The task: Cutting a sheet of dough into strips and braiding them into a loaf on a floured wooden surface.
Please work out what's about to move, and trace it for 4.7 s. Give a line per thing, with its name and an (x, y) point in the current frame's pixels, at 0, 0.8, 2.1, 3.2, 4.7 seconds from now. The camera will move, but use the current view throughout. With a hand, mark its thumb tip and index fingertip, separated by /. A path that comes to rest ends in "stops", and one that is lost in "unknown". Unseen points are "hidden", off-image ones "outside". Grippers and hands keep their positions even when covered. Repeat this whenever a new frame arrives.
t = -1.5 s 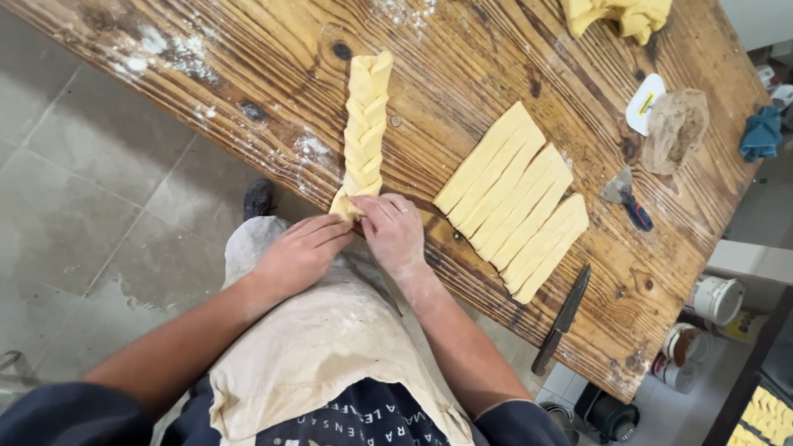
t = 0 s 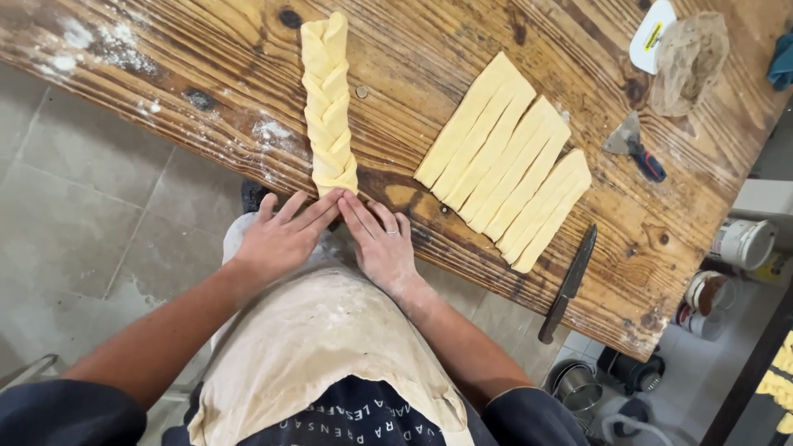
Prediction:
braided dough loaf: (328, 105) (335, 119) (278, 70) outside outside
left hand: (314, 225)/(339, 200) (331, 60)/(320, 16) (223, 45)/(239, 14) (263, 39)/outside (345, 77)/(353, 62)
right hand: (359, 233)/(341, 203) (341, 201)/(364, 176) (335, 134)/(351, 120) (296, 44)/(315, 10) (470, 111)/(475, 111)

